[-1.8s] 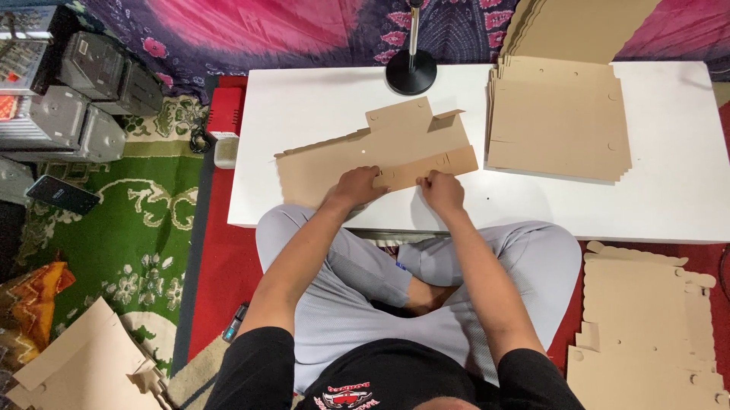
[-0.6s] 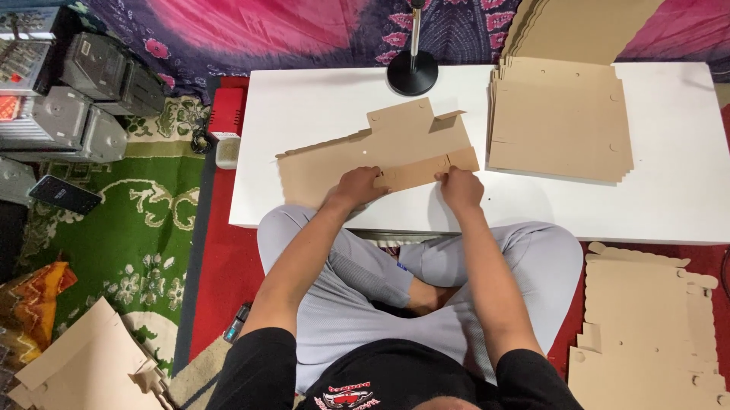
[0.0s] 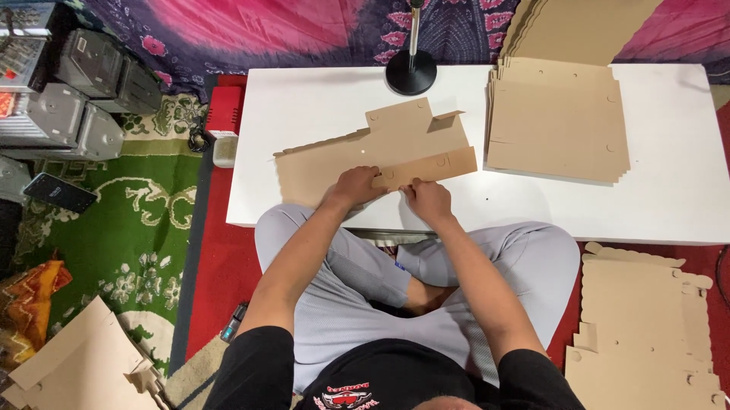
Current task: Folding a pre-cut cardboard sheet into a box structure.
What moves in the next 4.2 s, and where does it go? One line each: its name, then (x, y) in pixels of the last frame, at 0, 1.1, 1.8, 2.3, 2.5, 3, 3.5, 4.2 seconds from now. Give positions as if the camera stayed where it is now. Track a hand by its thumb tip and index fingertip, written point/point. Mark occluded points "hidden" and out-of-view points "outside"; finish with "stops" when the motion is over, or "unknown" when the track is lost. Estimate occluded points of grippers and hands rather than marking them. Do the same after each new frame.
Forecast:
pre-cut brown cardboard sheet: (374, 153) (372, 151) (370, 148) (363, 145) stops
right hand: (405, 188)/(416, 192) (438, 176)/(443, 183) (418, 181)/(426, 180) (422, 180)/(423, 177) (408, 191)/(406, 185) (416, 185)/(417, 181) (422, 183)/(426, 182) (407, 190)/(406, 182)

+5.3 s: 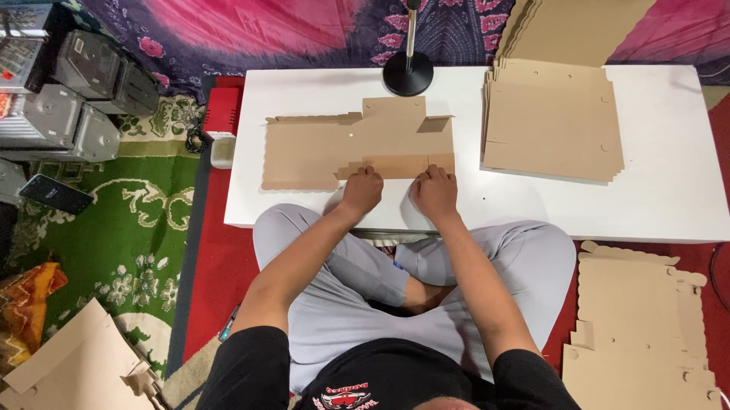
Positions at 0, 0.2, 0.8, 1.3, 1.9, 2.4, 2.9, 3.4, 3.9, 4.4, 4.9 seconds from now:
pre-cut brown cardboard sheet: (359, 146) (359, 146) (362, 147) (362, 147) (362, 148) (365, 147) (368, 144) (378, 146) stops
left hand: (374, 186)/(370, 185) (372, 184)/(367, 183) (384, 192)/(379, 185) (385, 186)/(377, 185) (386, 191)/(377, 184) (388, 196)/(380, 183) (384, 192)/(375, 180) (394, 200)/(394, 182) (388, 190)/(388, 177) (385, 184)/(389, 175) (385, 184)/(387, 179)
right hand: (420, 182)/(422, 180) (419, 183)/(422, 181) (395, 196)/(394, 186) (415, 183)/(416, 178) (420, 187)/(422, 178) (402, 196)/(400, 183) (410, 190)/(409, 176) (405, 188)/(404, 174) (414, 175)/(415, 163) (468, 164)/(506, 157) (456, 162)/(469, 156)

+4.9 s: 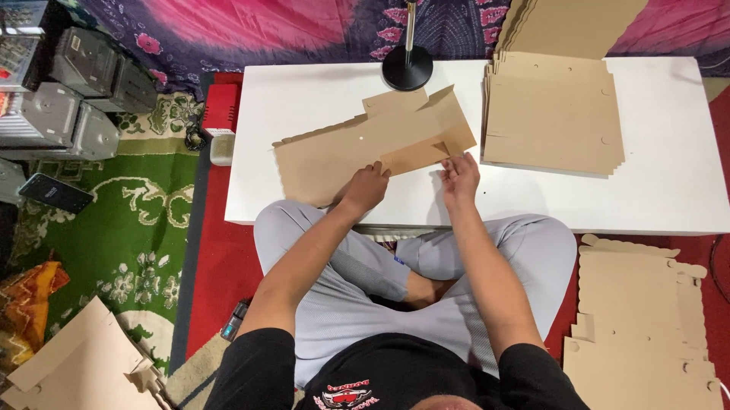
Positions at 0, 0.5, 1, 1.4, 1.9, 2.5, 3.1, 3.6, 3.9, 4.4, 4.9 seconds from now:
pre-cut brown cardboard sheet: (372, 145) (374, 145) (394, 132) (432, 121) (432, 129) (430, 133) (438, 138) (438, 136) (437, 137) (449, 153) (451, 152)
left hand: (382, 181)/(384, 176) (385, 186)/(386, 178) (390, 191)/(401, 171) (390, 183)/(389, 166) (376, 172)/(385, 165) (374, 178)/(371, 160) (388, 200)/(377, 183) (388, 207)/(380, 187) (383, 206)/(370, 185) (391, 229)/(378, 192) (387, 225)/(381, 191)
right hand: (453, 158)/(466, 153) (435, 157)/(433, 157) (450, 148)/(448, 147) (477, 151)/(508, 136) (418, 177)/(412, 159) (395, 188)/(397, 168) (391, 202)/(395, 175) (390, 209)/(393, 180) (390, 207)/(393, 181) (396, 220)/(397, 194) (400, 225)/(397, 191)

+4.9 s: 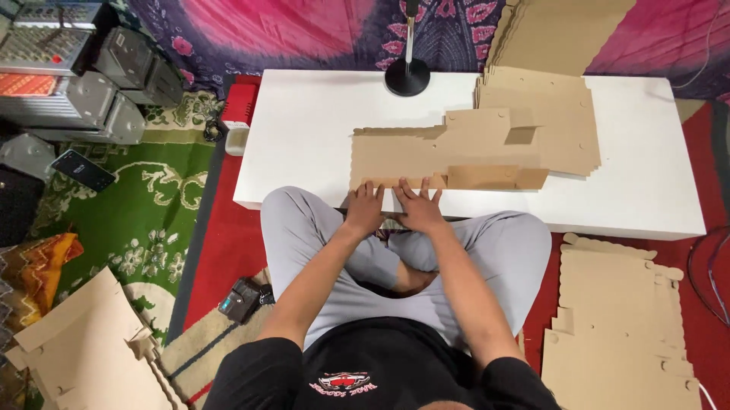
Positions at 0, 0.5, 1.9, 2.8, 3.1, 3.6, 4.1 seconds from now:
right hand: (396, 216)/(395, 186) (383, 215)/(382, 181) (383, 200)/(385, 180) (401, 193)/(404, 183) (414, 194)/(421, 185) (406, 193)/(416, 180) (400, 200)/(405, 182)

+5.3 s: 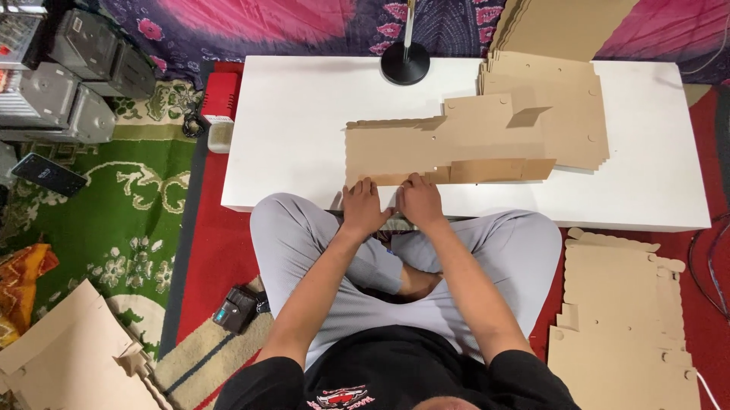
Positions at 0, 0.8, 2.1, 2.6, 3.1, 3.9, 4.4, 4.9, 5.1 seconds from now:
pre-cut brown cardboard sheet: (445, 145) (445, 147) (443, 146) (447, 146) (437, 149) (427, 150) stops
left hand: (389, 210)/(373, 185) (388, 215)/(386, 187) (384, 203)/(378, 187) (387, 205)/(383, 183) (386, 191)/(363, 178) (396, 215)/(398, 186) (399, 215)/(401, 187) (393, 200)/(382, 184) (376, 190)/(362, 181)
right hand: (402, 192)/(405, 188) (395, 201)/(394, 192) (394, 195)/(392, 189) (395, 192)/(393, 186) (419, 183)/(419, 175) (408, 198)/(403, 177) stops

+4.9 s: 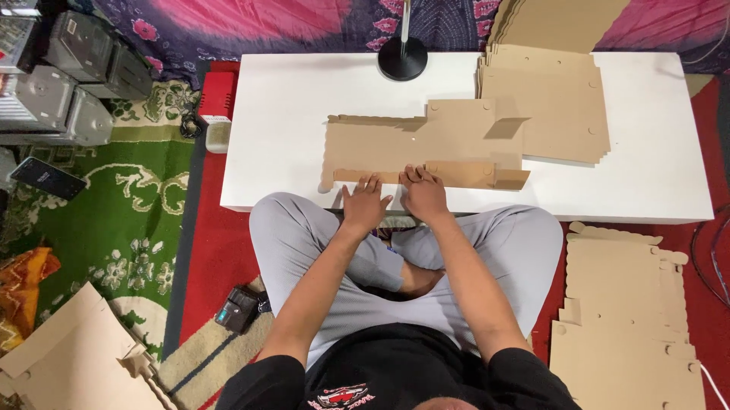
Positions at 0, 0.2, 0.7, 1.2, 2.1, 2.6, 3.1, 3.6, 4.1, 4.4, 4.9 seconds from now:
left hand: (391, 196)/(380, 181) (374, 188)/(359, 178) (382, 191)/(361, 179) (395, 207)/(389, 184) (370, 187)/(347, 178) (399, 203)/(386, 183) (396, 206)/(392, 184) (395, 207)/(395, 184) (397, 211)/(396, 186) (397, 207)/(396, 184) (388, 193)/(377, 179)

